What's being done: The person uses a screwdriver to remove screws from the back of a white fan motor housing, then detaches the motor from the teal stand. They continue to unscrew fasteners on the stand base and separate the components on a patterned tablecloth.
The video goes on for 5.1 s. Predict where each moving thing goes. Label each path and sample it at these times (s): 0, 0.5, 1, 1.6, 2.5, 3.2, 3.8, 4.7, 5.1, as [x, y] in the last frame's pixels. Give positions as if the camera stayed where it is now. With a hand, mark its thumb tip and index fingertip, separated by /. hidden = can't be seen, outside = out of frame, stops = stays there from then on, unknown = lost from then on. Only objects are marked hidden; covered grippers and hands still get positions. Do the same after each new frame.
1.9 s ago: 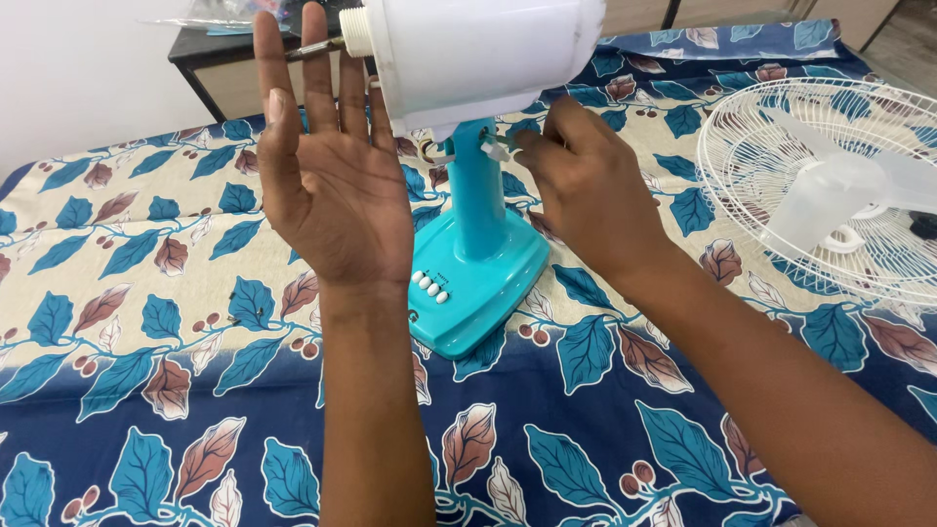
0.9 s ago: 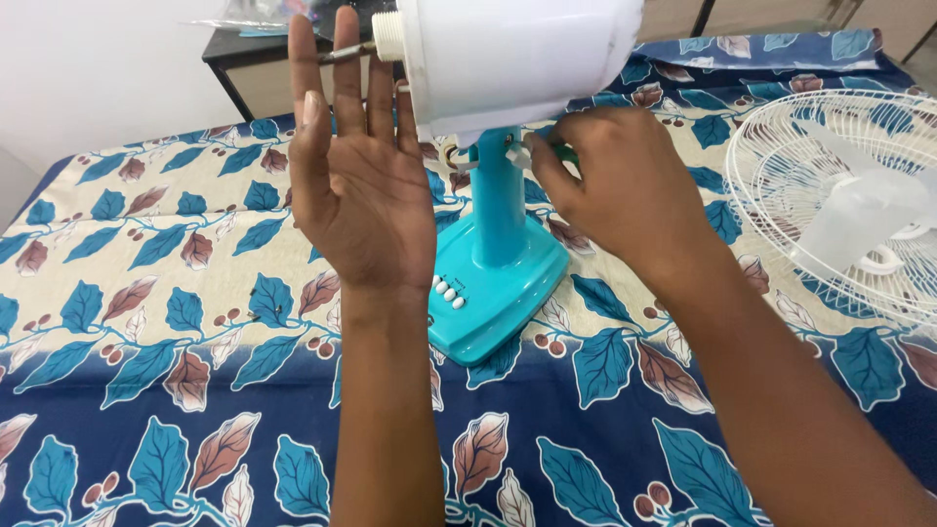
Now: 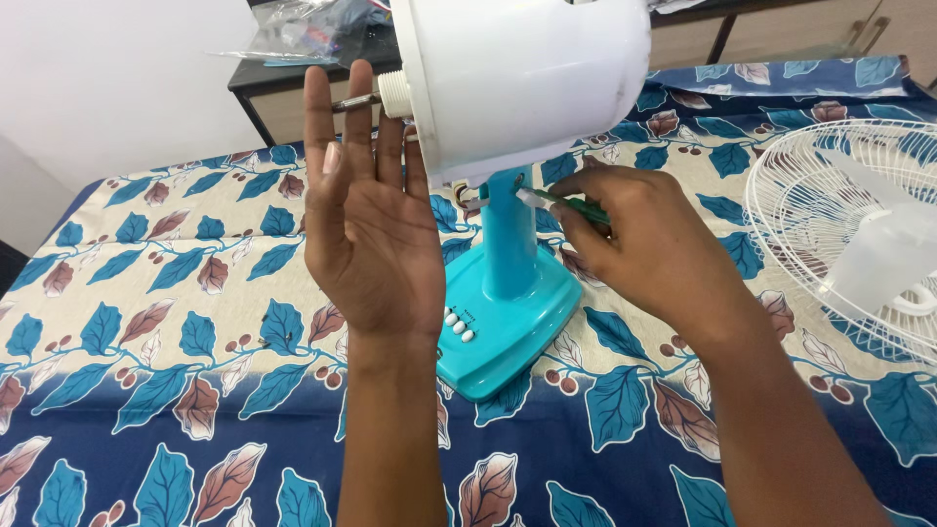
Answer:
table fan with white motor and teal stand: [507, 190] [509, 191] [506, 190] [507, 190] [508, 190] [518, 194] [530, 201] [526, 206] [517, 196]
green-handled screwdriver: [577, 208] [591, 204] [553, 187] [550, 191] [571, 201] [546, 228] [553, 226] [549, 232] [542, 224]
small metal nut: [437, 356] [437, 356] [437, 356] [437, 356] [437, 356] [437, 356] [437, 356] [304, 313] [259, 298]
left hand: [337, 162]/[320, 81] [341, 163]/[323, 81] [344, 161]/[337, 79] [341, 160]/[334, 79] [336, 162]/[323, 82] [350, 148]/[364, 80] [400, 155]/[404, 130] [477, 251]/[471, 247] [287, 297]/[286, 292]
right hand: [566, 217]/[561, 202] [571, 208]/[564, 192] [573, 201]/[547, 185] [566, 204]/[546, 190] [586, 203]/[589, 203] [488, 245]/[513, 205] [506, 255]/[514, 209] [500, 256]/[507, 207] [497, 250]/[505, 208]

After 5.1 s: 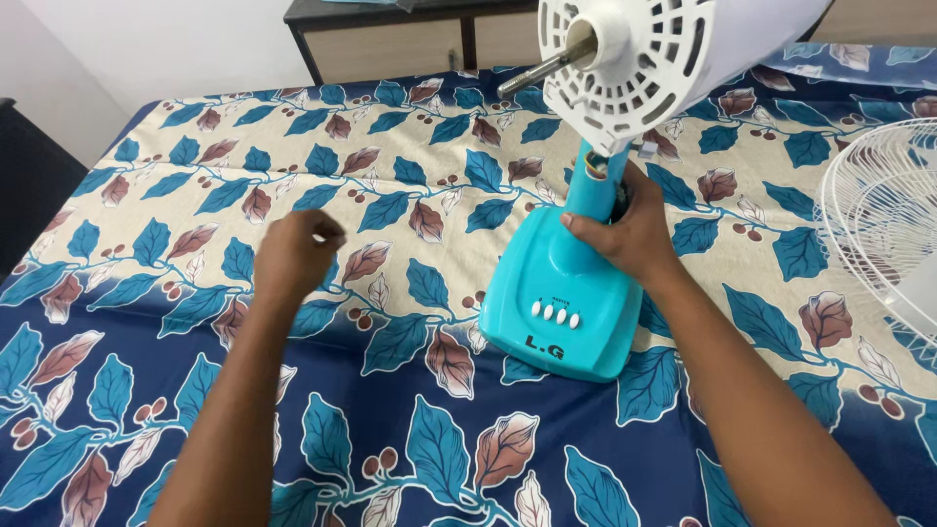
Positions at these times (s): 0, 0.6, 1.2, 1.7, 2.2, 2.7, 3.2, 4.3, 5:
green-handled screwdriver: [622, 198] [623, 198] [619, 197] [614, 197] [613, 199] [613, 203] [618, 199] [717, 163] [703, 165]
small metal nut: [319, 237] [317, 257] [314, 274] stops
left hand: [343, 241]/[342, 236] [339, 270]/[331, 244] outside/[546, 503] outside outside [593, 525]/[585, 491] [601, 238]/[558, 171] [609, 182]/[581, 130] [604, 186]/[549, 113]
right hand: [569, 220]/[583, 176] [570, 221]/[583, 175] [567, 221]/[579, 173] [566, 219]/[579, 161] [562, 222]/[578, 161] [564, 223]/[579, 162] [571, 228]/[580, 170] [682, 167]/[678, 147] [678, 165]/[673, 149]

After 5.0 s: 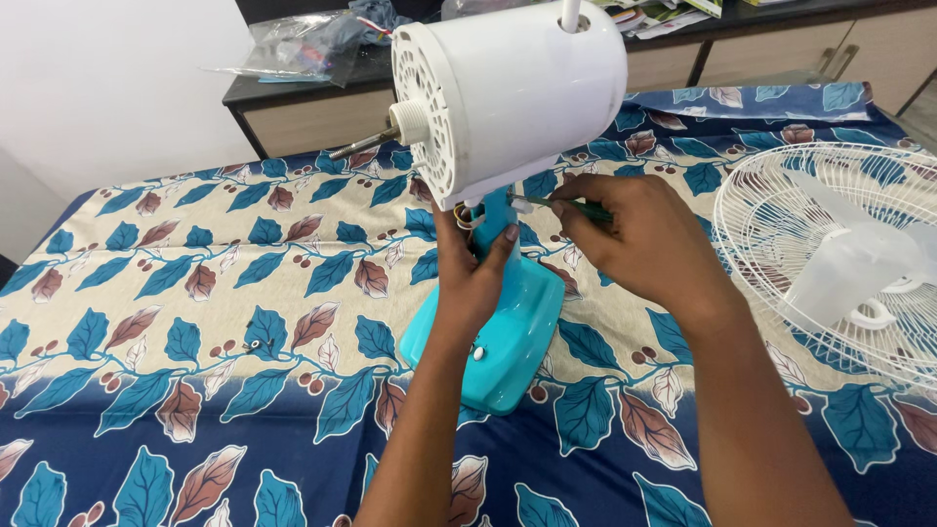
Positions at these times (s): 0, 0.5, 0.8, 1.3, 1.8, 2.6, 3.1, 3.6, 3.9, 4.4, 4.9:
green-handled screwdriver: [583, 209] [587, 210] [589, 206] [586, 204] [561, 194] [565, 204] [551, 202] [553, 203] [570, 207] [562, 203] [571, 202]

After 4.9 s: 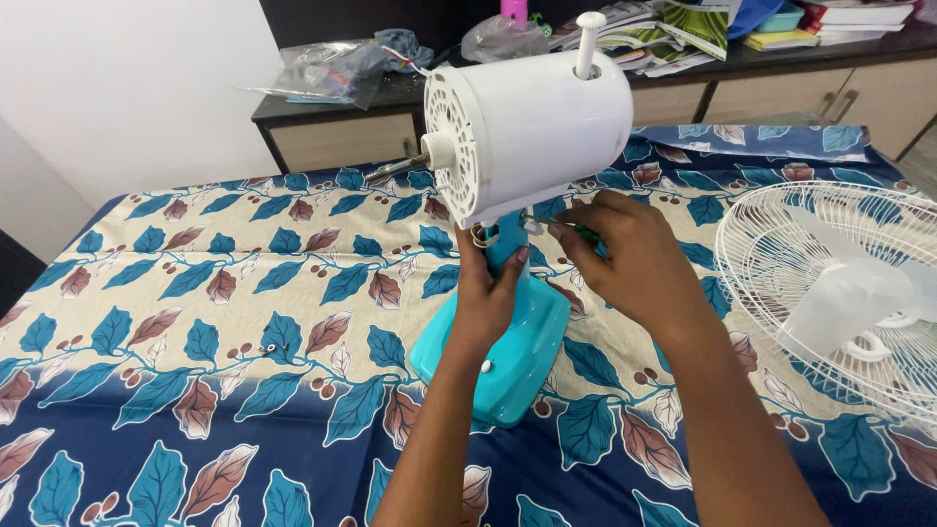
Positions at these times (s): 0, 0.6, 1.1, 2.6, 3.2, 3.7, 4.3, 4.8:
green-handled screwdriver: [580, 231] [561, 221] [568, 228] [561, 226] stops
left hand: [524, 254]/[477, 199] [321, 204]/[332, 139] [399, 195]/[372, 130] [379, 188]/[386, 139] [383, 192]/[390, 164] stops

